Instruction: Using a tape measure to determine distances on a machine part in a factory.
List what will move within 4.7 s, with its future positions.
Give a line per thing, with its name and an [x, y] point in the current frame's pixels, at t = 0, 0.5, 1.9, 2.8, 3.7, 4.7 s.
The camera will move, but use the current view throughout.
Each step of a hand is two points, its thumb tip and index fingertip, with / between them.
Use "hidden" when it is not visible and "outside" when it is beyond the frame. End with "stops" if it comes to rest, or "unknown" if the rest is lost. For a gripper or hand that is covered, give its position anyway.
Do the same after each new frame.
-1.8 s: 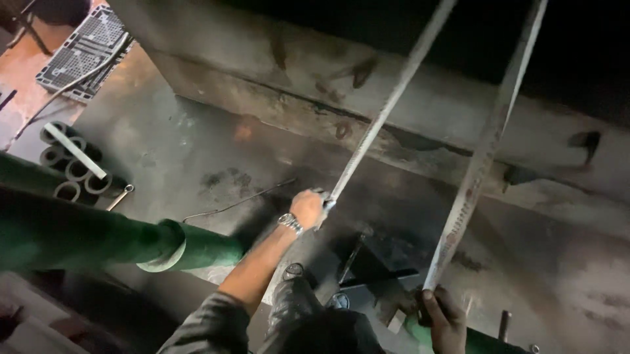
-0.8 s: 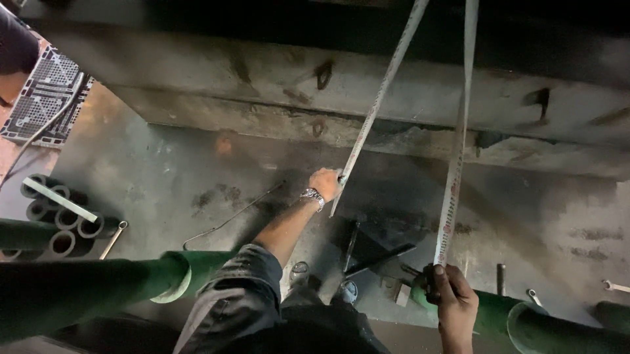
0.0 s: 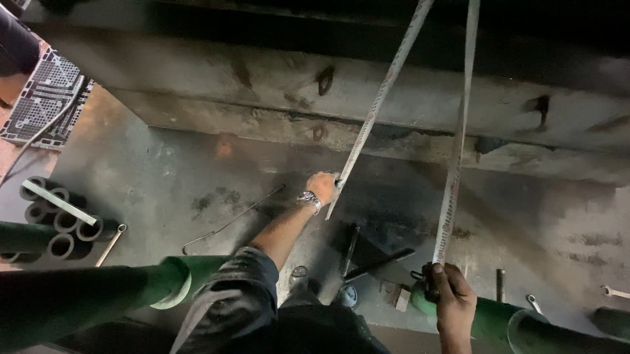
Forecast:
left hand: [333, 184]/[331, 183] [333, 184]/[333, 181] [335, 177]/[337, 171] [350, 160]/[341, 157] [350, 156]/[344, 146] [341, 171]/[336, 166]
right hand: [440, 268]/[431, 267] [438, 268]/[432, 265] [435, 260]/[427, 260] [437, 259]/[430, 256] [437, 256]/[429, 257] [437, 261]/[428, 261]

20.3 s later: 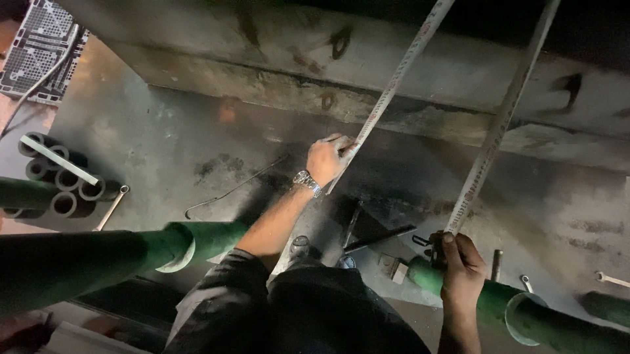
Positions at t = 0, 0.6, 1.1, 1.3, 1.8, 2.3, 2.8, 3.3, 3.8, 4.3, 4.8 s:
tape measure with black case and white blade: [438, 249] [437, 246] [438, 246] [438, 246] [438, 245] [439, 246] [438, 245] [437, 247] [436, 246] [432, 245] [421, 241]
right hand: [449, 237]/[440, 234] [449, 236]/[440, 234] [449, 235]/[440, 233] [449, 235]/[439, 232] [450, 234]/[440, 231] [451, 233]/[441, 234] [450, 233]/[439, 233] [449, 235]/[439, 234] [448, 235]/[439, 233] [443, 234]/[435, 233] [433, 230]/[425, 228]

